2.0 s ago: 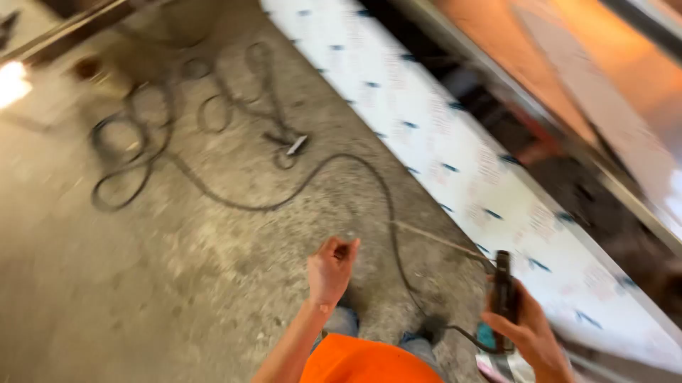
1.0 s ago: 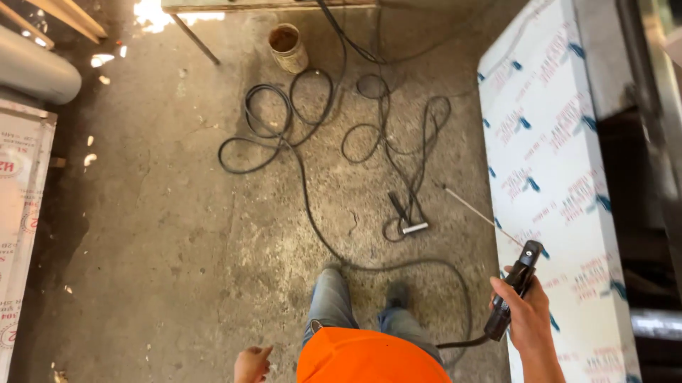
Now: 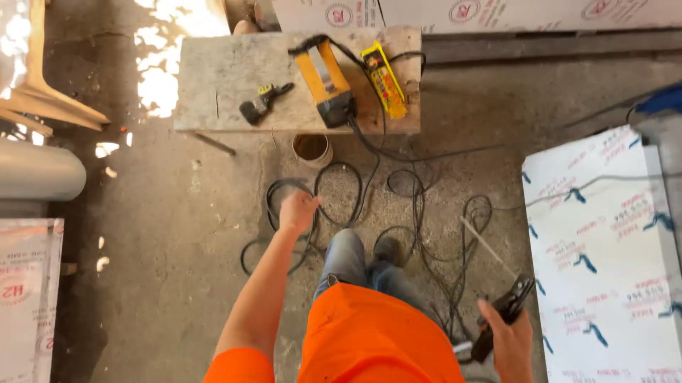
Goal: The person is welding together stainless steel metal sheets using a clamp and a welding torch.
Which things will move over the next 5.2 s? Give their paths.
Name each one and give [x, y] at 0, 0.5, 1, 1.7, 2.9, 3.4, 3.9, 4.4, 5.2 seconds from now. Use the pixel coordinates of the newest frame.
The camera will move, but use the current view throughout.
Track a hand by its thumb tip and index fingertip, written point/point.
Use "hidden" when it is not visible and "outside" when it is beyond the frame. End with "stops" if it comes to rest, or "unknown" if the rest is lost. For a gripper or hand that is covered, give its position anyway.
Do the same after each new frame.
black welding electrode holder: [504, 316] [487, 300] [421, 246] [467, 255] outside outside outside outside outside
left hand: [320, 199]/[308, 199] [316, 61]/[290, 47] [318, 62]/[304, 65] [325, 53]/[307, 34] outside outside outside outside outside
right hand: [484, 304]/[495, 309] [443, 284]/[464, 289] [394, 235]/[412, 253] [446, 237]/[460, 258] [667, 81]/outside outside outside outside outside

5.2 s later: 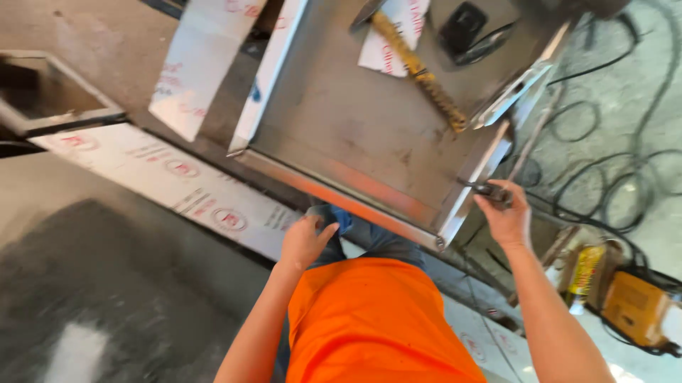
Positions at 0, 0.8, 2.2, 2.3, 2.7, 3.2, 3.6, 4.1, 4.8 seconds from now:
black C-clamp: hidden hidden hidden hidden hidden hidden hidden outside [177, 55]
left hand: [338, 225]/[321, 221] [279, 148]/[272, 151] [186, 43]/[184, 60] [173, 37]/[179, 60] [191, 31]/[195, 45] outside outside [159, 13]/[169, 13] [184, 74]/[192, 72]
right hand: [478, 197]/[492, 185] [466, 207]/[504, 184] [265, 46]/[274, 35] [247, 39]/[252, 13] [256, 65]/[261, 31] [300, 76]/[305, 50] [277, 72]/[279, 48] [246, 62]/[245, 42] [246, 60]/[248, 61]

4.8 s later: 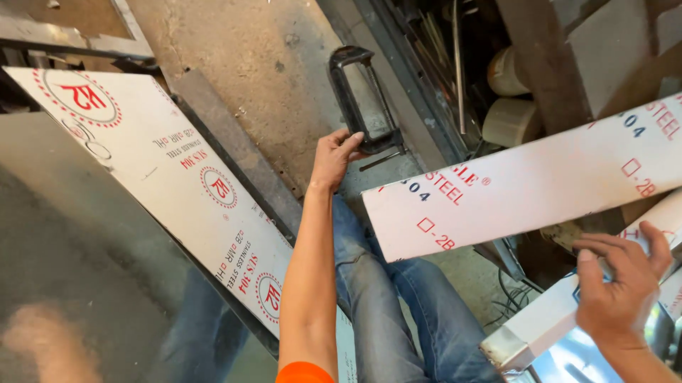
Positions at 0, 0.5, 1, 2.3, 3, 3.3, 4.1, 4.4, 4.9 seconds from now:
black C-clamp: [363, 104] [393, 101] hidden hidden hidden hidden hidden hidden hidden
long steel strip with white printed film: [533, 183] [533, 183] [533, 183] [459, 121] [469, 130] [503, 126] [612, 89] [570, 92] [608, 99]
left hand: [359, 134]/[366, 133] [384, 130]/[389, 130] [450, 37]/[447, 40] [368, 132]/[374, 118] [311, 159]/[356, 139] [356, 154]/[375, 147] [369, 204]/[381, 213] [340, 183]/[333, 199] [489, 133]/[438, 143]
right hand: [582, 255]/[575, 253] [586, 257]/[575, 258] [587, 249]/[578, 242] [602, 263]/[585, 258] [590, 261]/[577, 266] [598, 260]/[580, 252] [653, 277]/[679, 253] [630, 262]/[659, 237] [635, 254]/[657, 225]

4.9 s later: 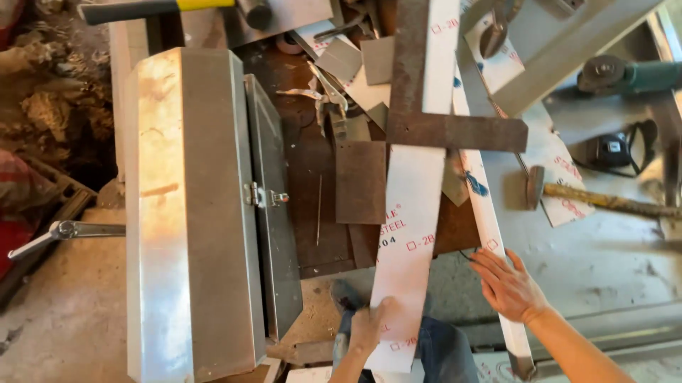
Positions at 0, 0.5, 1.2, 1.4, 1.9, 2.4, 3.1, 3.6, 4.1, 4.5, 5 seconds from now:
black C-clamp: hidden hidden hidden hidden hidden hidden [307, 378] [540, 352] outside outside outside
long steel strip with white printed film: [413, 186] [434, 199] [455, 222] [456, 234] [438, 257] [431, 251] [410, 188] [442, 175] stops
left hand: [385, 303]/[381, 318] [416, 309]/[414, 330] [380, 298]/[375, 303] [346, 262]/[337, 259] [324, 219]/[316, 211] [318, 218]/[315, 211] outside/[316, 365] outside outside outside outside
right hand: [484, 282]/[473, 262] [496, 313]/[507, 301] [455, 338]/[472, 341] [458, 334]/[464, 337] [450, 321]/[459, 325] [446, 324]/[455, 332] [419, 318]/[428, 325] [614, 373]/[551, 364] outside outside outside

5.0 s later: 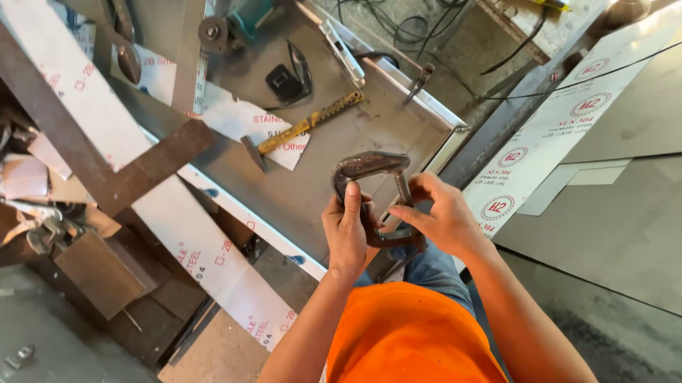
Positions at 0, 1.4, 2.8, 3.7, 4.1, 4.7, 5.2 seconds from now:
black C-clamp: [376, 200] [409, 196] [250, 329] [233, 363] outside [251, 362] [249, 351]
left hand: [349, 184]/[368, 199] [376, 167]/[390, 187] [213, 358]/[241, 340] outside/[234, 369] outside [246, 376]/[257, 360] [241, 372]/[249, 358]
right hand: [394, 210]/[403, 190] [433, 162]/[428, 147] [260, 317]/[248, 301] [224, 353]/[225, 344] [229, 351]/[224, 345] [248, 351]/[237, 337] [252, 339]/[259, 330]

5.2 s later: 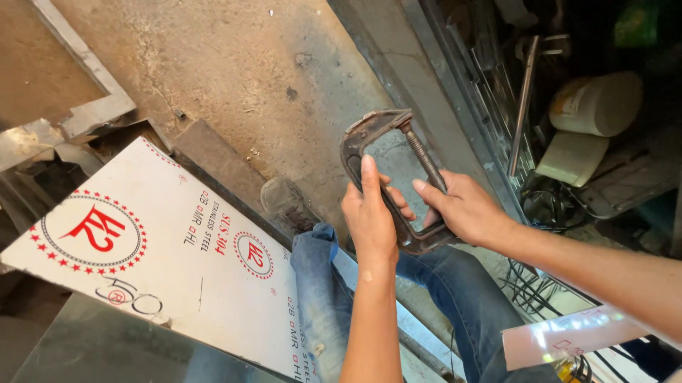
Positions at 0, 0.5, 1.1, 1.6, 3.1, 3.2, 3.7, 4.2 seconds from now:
black C-clamp: [396, 179] [566, 118] hidden hidden hidden hidden hidden hidden
long steel strip with white printed film: [575, 334] [575, 334] [575, 334] [656, 298] [539, 304] [539, 304] [539, 304] hidden
left hand: [364, 162]/[385, 181] [409, 159]/[404, 159] [419, 153]/[412, 155] [491, 202]/[466, 221] outside outside outside unknown
right hand: [419, 187]/[431, 205] [584, 79]/[570, 89] [522, 68]/[518, 76] outside [664, 370]/[651, 354] [559, 292]/[548, 275] [486, 155]/[499, 146] [523, 170]/[523, 168]

